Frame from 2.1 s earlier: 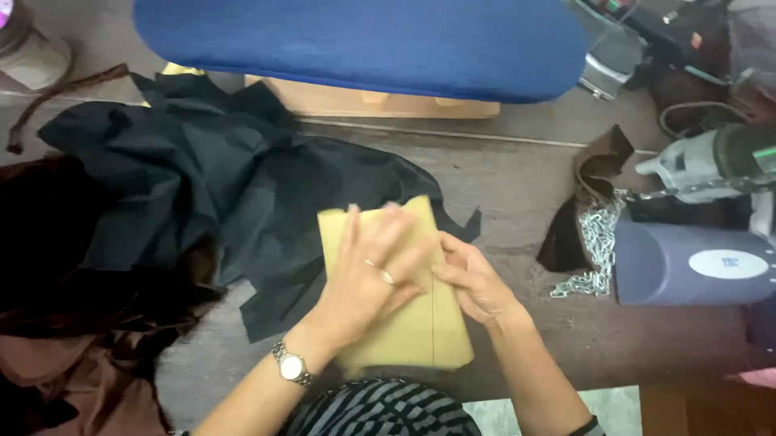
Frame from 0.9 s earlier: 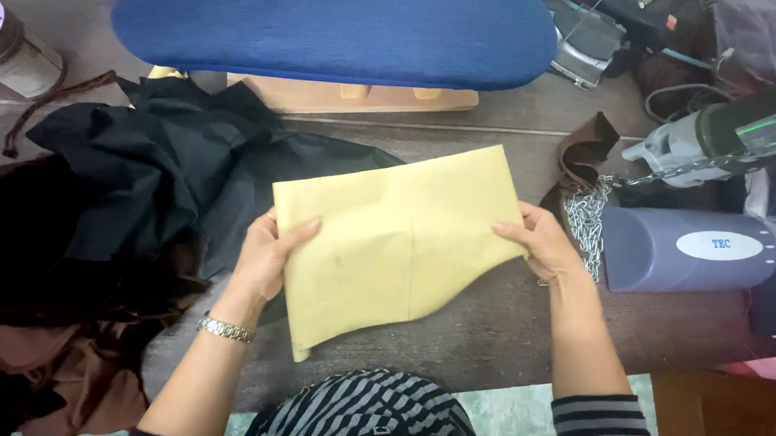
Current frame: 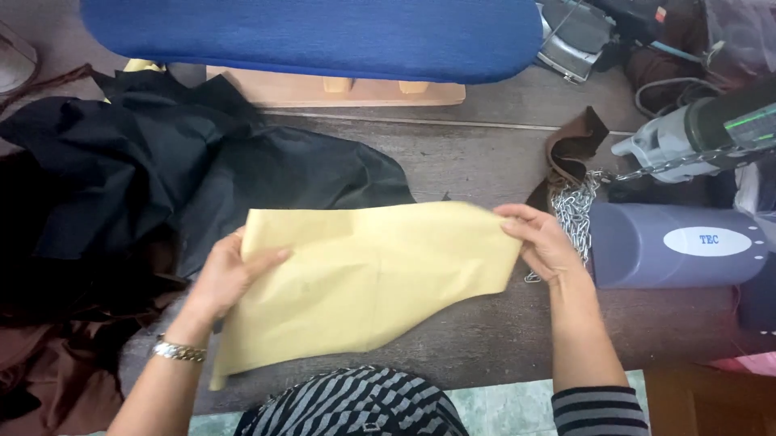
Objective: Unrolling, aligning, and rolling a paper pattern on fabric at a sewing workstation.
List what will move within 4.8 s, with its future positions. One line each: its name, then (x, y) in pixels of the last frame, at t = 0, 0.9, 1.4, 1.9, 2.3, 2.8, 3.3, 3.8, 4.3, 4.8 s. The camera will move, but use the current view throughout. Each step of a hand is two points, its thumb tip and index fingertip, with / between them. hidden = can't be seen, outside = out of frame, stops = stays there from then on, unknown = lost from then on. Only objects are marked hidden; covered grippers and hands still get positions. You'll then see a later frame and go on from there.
yellow paper sewing pattern: (364, 281) (251, 211) (254, 219) (271, 228) (264, 227) (263, 226) (270, 234) stops
left hand: (297, 252)/(280, 247) (389, 276)/(392, 234) (395, 283)/(411, 259) (402, 281)/(400, 273) (418, 300)/(400, 276) (415, 302)/(400, 291) (414, 301)/(403, 298) (402, 295)/(405, 287) (396, 294)/(394, 284) (387, 294)/(381, 282)
right hand: (501, 226)/(499, 209) (403, 269)/(408, 271) (413, 273)/(413, 272) (426, 270)/(415, 265) (423, 278)/(410, 267) (417, 288)/(408, 284) (416, 293)/(409, 294) (416, 288)/(408, 289) (412, 282)/(404, 280) (414, 281)/(408, 290)

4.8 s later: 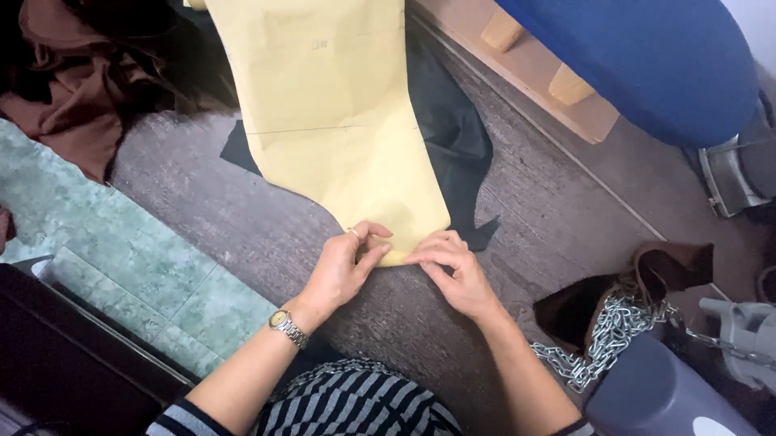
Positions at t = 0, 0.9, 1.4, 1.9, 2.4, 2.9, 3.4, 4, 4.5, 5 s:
right hand: (419, 262)/(407, 263) (420, 261)/(406, 257) (415, 263)/(405, 257) (415, 255)/(404, 246) (413, 252)/(406, 239) (415, 252)/(412, 235) (413, 249)/(409, 236) (412, 249)/(411, 236) (423, 243)/(411, 241) (414, 264)/(409, 243)

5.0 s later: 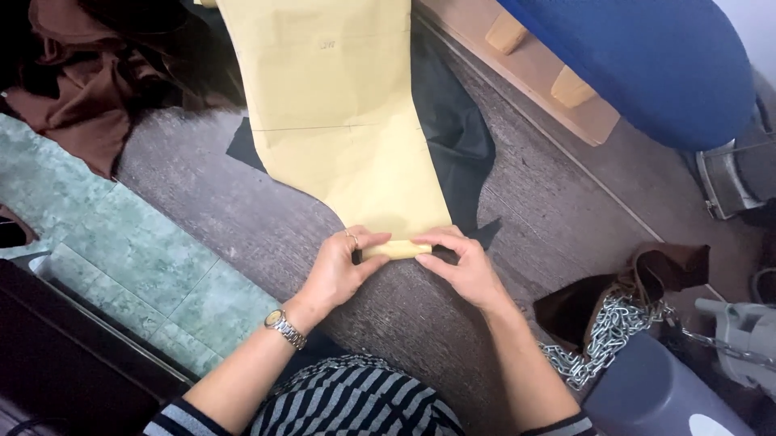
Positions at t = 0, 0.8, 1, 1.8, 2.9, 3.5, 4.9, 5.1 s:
left hand: (386, 261)/(392, 238) (405, 251)/(409, 233) (405, 248)/(410, 231) (406, 245)/(406, 228) (388, 264)/(395, 243) (383, 262)/(385, 251) (377, 265)/(381, 254) (377, 264)/(380, 254)

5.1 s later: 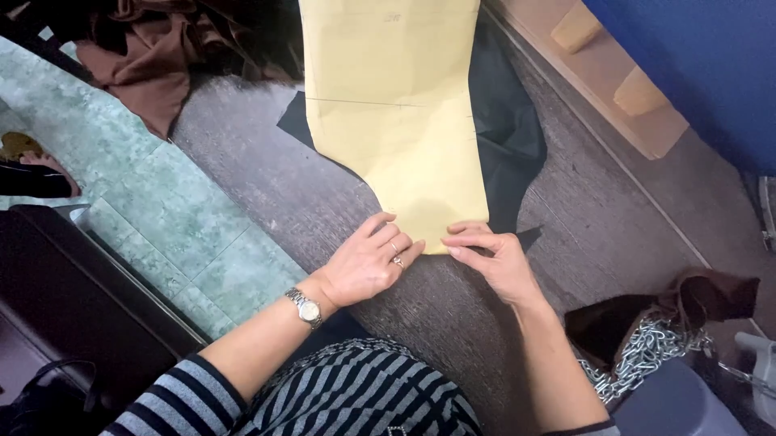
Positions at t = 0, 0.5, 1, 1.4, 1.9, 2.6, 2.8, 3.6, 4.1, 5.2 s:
left hand: (415, 255)/(420, 245) (411, 247)/(413, 241) (413, 255)/(417, 238) (422, 254)/(418, 243) (426, 251)/(419, 245) (424, 244)/(423, 239) (425, 242)/(423, 239) (443, 252)/(444, 222) (432, 236)/(438, 221) (389, 223)/(400, 216)
right hand: (449, 254)/(447, 240) (442, 259)/(441, 238) (440, 249)/(438, 241) (440, 243)/(437, 241) (470, 230)/(466, 222) (456, 240)/(456, 212) (451, 234)/(449, 214) (456, 234)/(451, 221) (454, 236)/(452, 225) (468, 238)/(457, 219)

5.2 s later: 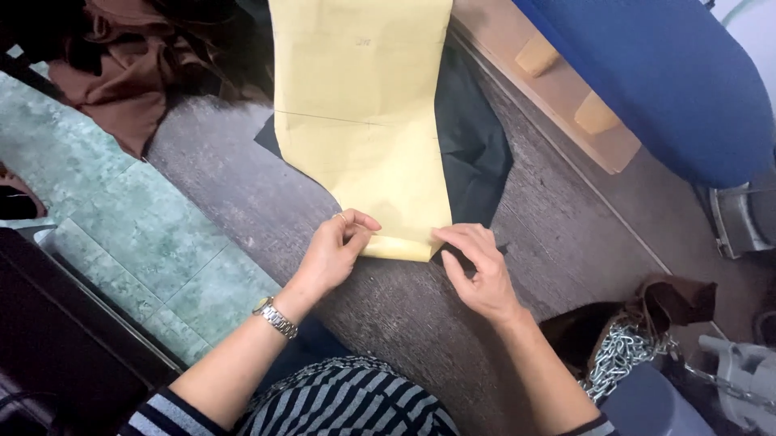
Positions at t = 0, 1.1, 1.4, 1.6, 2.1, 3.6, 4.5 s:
left hand: (366, 237)/(377, 231) (377, 265)/(381, 255) (371, 264)/(376, 256) (386, 270)/(391, 252) (389, 263)/(392, 247) (383, 246)/(387, 242) (383, 249)/(381, 246)
right hand: (443, 250)/(431, 232) (412, 265)/(410, 257) (413, 265)/(412, 258) (414, 266)/(411, 259) (418, 259)/(414, 252) (404, 252)/(399, 240) (402, 244)/(400, 232)

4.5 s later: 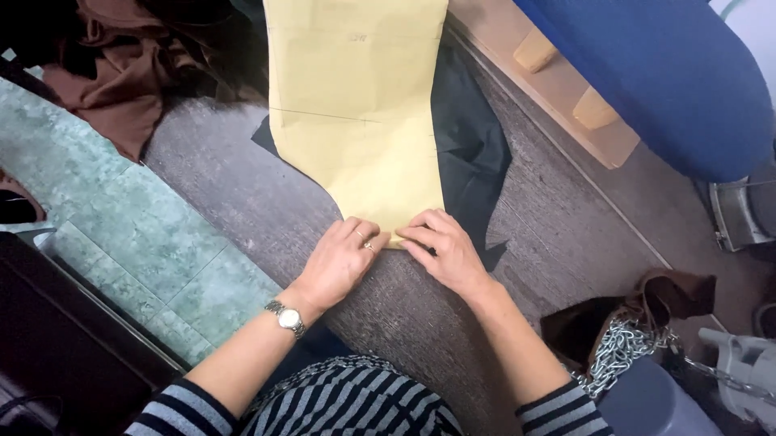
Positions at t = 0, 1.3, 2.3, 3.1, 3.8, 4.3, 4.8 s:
yellow paper sewing pattern: (354, 105) (351, 109) (361, 118) (364, 123) (368, 130) (372, 129) (380, 132)
left hand: (381, 250)/(380, 246) (381, 221)/(386, 215) (312, 177)/(291, 176) (377, 230)/(373, 211) (372, 202)/(373, 188) (379, 199)/(375, 191) (384, 207)/(386, 194)
right hand: (400, 244)/(398, 233) (406, 238)/(399, 221) (389, 224)/(386, 215) (391, 217)/(389, 208) (384, 209)/(382, 187) (406, 201)/(402, 180) (412, 204)/(407, 189)

